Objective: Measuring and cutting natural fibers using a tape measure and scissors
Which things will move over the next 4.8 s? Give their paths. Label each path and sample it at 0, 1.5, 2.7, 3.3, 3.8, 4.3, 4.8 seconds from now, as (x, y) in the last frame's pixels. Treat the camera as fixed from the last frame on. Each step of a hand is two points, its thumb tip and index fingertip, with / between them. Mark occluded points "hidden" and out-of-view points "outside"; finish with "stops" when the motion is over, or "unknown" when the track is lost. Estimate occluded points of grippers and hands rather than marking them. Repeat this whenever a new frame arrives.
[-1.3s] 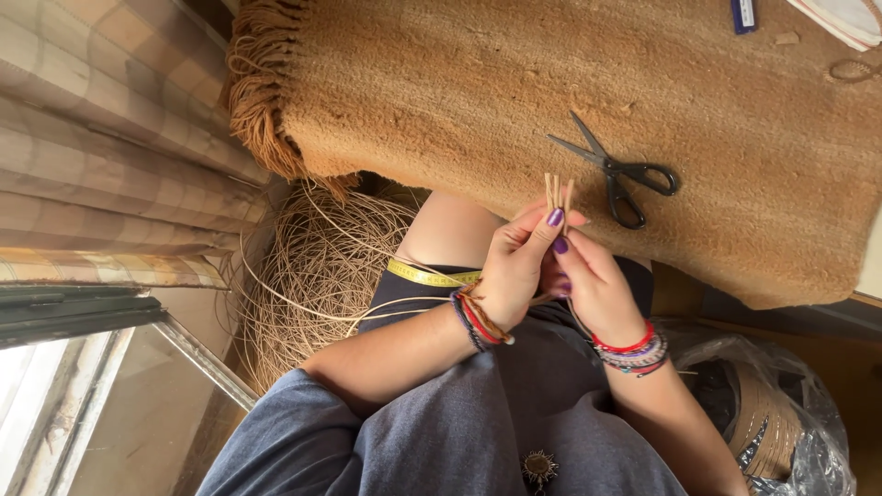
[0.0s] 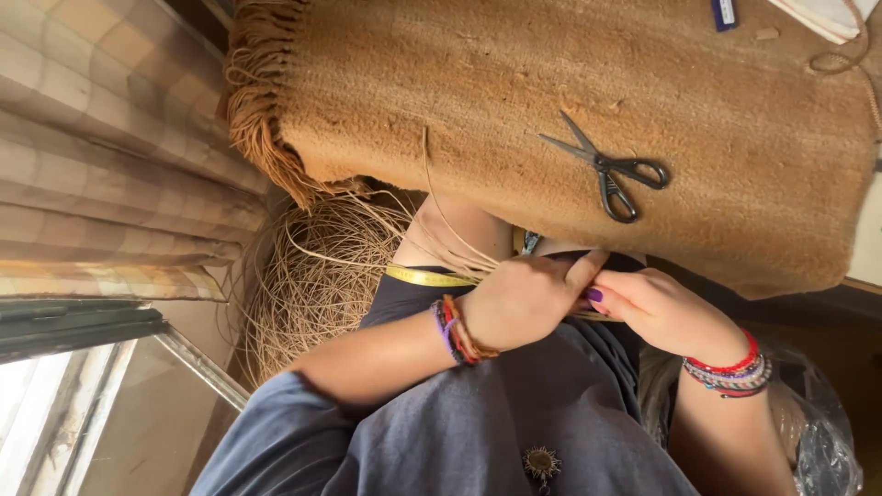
bundle of tan fiber strands: (576, 306) (564, 281) (555, 241) (568, 242) (439, 283) (529, 237) (555, 241)
left hand: (585, 301)/(598, 250) (504, 277)/(524, 261) (433, 236)/(426, 232) (445, 237)/(467, 222) (586, 307)/(597, 242) (426, 233)/(433, 216) (452, 237)/(476, 222)
right hand: (597, 295)/(598, 302) (607, 293)/(611, 299) (686, 291)/(692, 305) (691, 280)/(679, 266) (592, 283)/(582, 273) (653, 283)/(642, 272) (650, 277)/(639, 286)

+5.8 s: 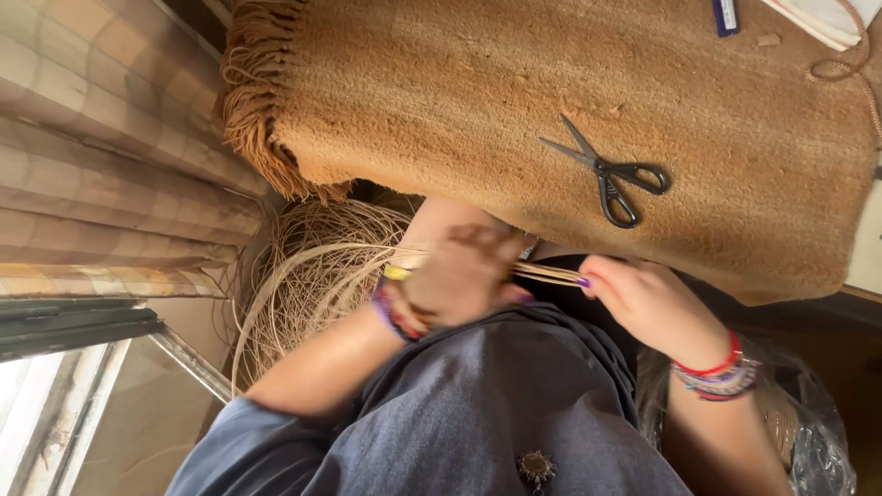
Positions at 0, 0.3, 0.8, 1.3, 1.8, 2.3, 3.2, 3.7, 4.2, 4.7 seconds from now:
black-handled scissors: (604, 167) (604, 163) (642, 195) (581, 275) (574, 284) (624, 184) (620, 161) stops
bundle of tan fiber strands: (546, 274) (560, 249) (510, 223) (543, 262) (544, 283) (530, 227) (523, 182) (545, 199) (561, 308) (542, 251)
left hand: (529, 288)/(531, 254) (552, 262)/(546, 254) (498, 237)/(491, 245) (526, 269)/(520, 264) (531, 288)/(519, 308) (511, 242)/(519, 269) (522, 189)/(548, 194) (536, 161)/(561, 167) (553, 264)/(548, 262) (419, 222)/(403, 213)
right hand: (592, 282)/(584, 279) (610, 215)/(605, 190) (652, 235)/(664, 230) (577, 328)/(558, 290) (578, 320)/(563, 311) (605, 229)/(629, 193) (533, 254)/(526, 258) (548, 242)/(546, 275) (568, 282)/(580, 299) (685, 301)/(676, 295)

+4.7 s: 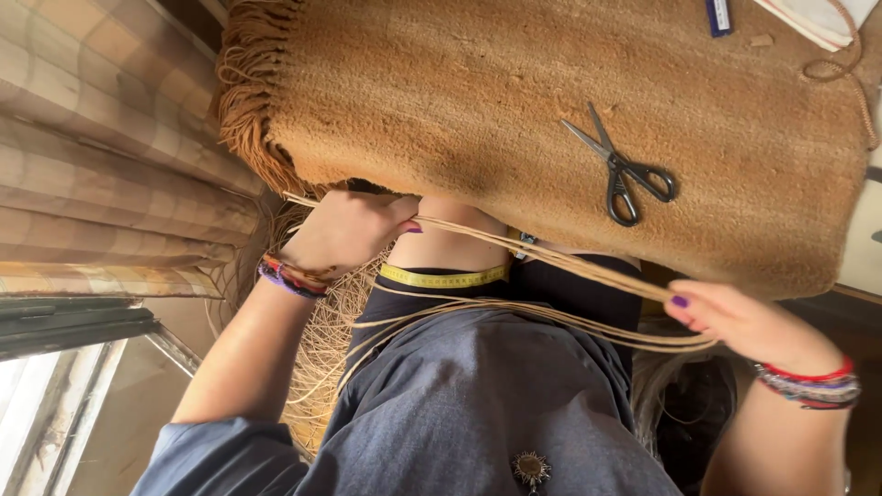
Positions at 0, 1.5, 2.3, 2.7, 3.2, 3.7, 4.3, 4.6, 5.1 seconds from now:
bundle of tan fiber strands: (540, 254) (557, 246) (563, 265) (571, 254) (581, 287) (562, 274) (543, 261) (561, 262) (393, 257)
left hand: (418, 225)/(401, 216) (452, 246)/(448, 238) (468, 248)/(465, 239) (474, 251)/(473, 242) (572, 298)/(561, 260) (548, 295)/(539, 244) (496, 278)/(499, 227) (482, 258)/(517, 241) (554, 300)/(562, 238)
right hand: (682, 303)/(674, 297) (664, 293)/(680, 312) (647, 296)/(640, 279) (676, 292)/(676, 300) (604, 294)/(611, 304) (598, 288)/(595, 290) (612, 288)/(612, 287) (609, 283)/(617, 290) (573, 281)/(570, 278)

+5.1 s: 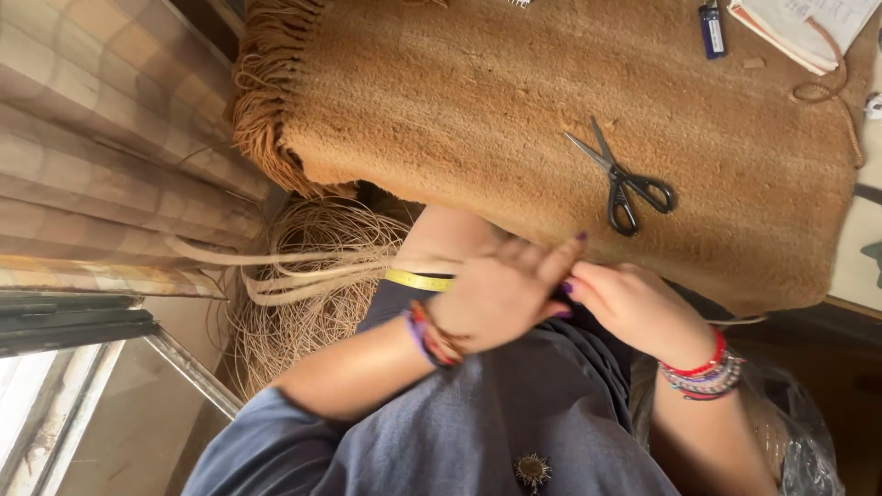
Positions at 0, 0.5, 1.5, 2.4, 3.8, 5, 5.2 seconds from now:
black-handled scissors: (617, 174) (617, 174) (636, 228) (565, 268) (616, 167) stops
yellow tape measure: (418, 281) (418, 281) (418, 281) (418, 281) (418, 281) (497, 294) (529, 307)
bundle of tan fiber strands: (400, 262) (544, 275) (505, 218) (536, 258) (413, 214) hidden hidden
single tan fiber strand: hidden hidden hidden hidden (519, 252) (554, 285) (511, 292)
left hand: (558, 307)/(566, 246) (501, 280)/(504, 263) (493, 232)/(494, 244) (526, 268)/(513, 294) (414, 227)/(410, 243) (462, 288)/(463, 286) (518, 312)/(525, 292)
right hand: (576, 288)/(573, 285) (603, 291)/(603, 302) (632, 269)/(640, 239) (557, 304)/(545, 296) (530, 277)/(508, 269) (576, 304)/(572, 312) (553, 307)/(547, 309)

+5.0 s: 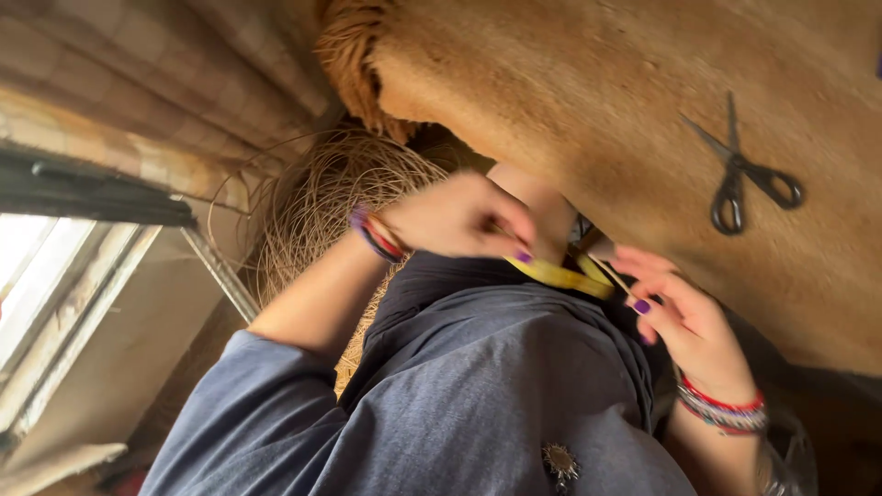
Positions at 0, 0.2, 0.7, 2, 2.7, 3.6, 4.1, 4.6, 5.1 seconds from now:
yellow tape measure: (558, 274) (592, 297) (614, 263) (592, 259) (612, 280) (649, 293) (629, 269) (665, 305) (698, 296)
single tan fiber strand: (616, 278) (573, 276) (591, 244) (562, 279) (587, 266) (615, 285) (600, 258) (621, 300) (637, 290)
left hand: (528, 260)/(528, 258) (581, 300)/(592, 280) (589, 254)/(591, 245) (490, 181)/(487, 159) (563, 257)/(565, 254) (612, 290)/(588, 292) (495, 215)/(483, 224) (633, 299)/(620, 295) (593, 261)/(576, 265)
right hand: (635, 303)/(628, 311) (611, 301)/(603, 302) (614, 288)/(613, 288) (636, 316)/(623, 321) (629, 297)/(612, 297) (627, 291)/(617, 306) (708, 319)/(689, 327) (641, 304)/(629, 315) (698, 319)/(685, 322)

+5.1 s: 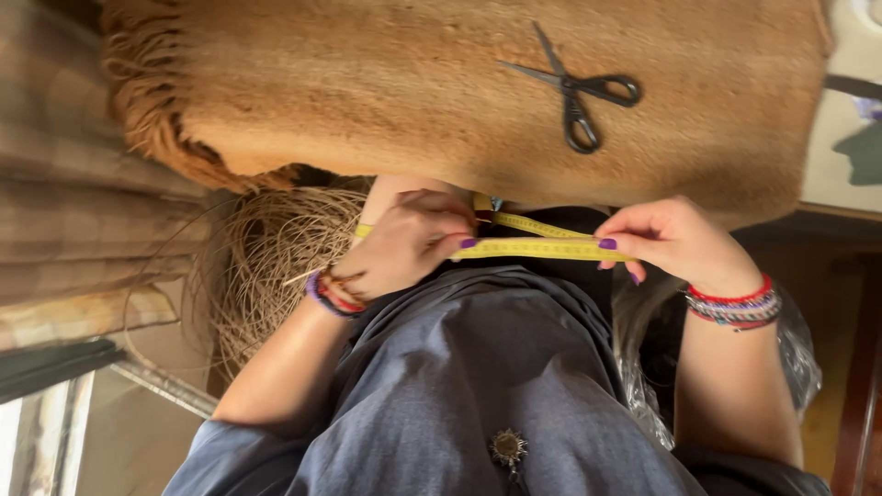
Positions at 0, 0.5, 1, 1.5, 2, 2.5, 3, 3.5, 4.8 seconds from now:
yellow tape measure: (535, 248) (545, 244) (400, 236) stops
single tan fiber strand: (535, 242) (530, 242) (519, 212) (540, 232) (505, 259) (508, 277) (484, 191) (497, 230) (473, 192)
left hand: (475, 237)/(467, 245) (456, 237)/(458, 240) (458, 230)/(449, 234) (531, 231)/(541, 239) (508, 210)/(516, 206) (503, 216)/(505, 198) (407, 150)/(408, 149) (396, 183)/(338, 127) (348, 194)/(353, 189)
right hand: (604, 244)/(596, 250) (606, 247)/(595, 249) (591, 218)/(584, 215) (554, 230)/(541, 231) (521, 218)/(499, 228) (510, 222)/(497, 246) (555, 219)/(540, 218) (579, 248)/(566, 252) (590, 214)/(580, 213)

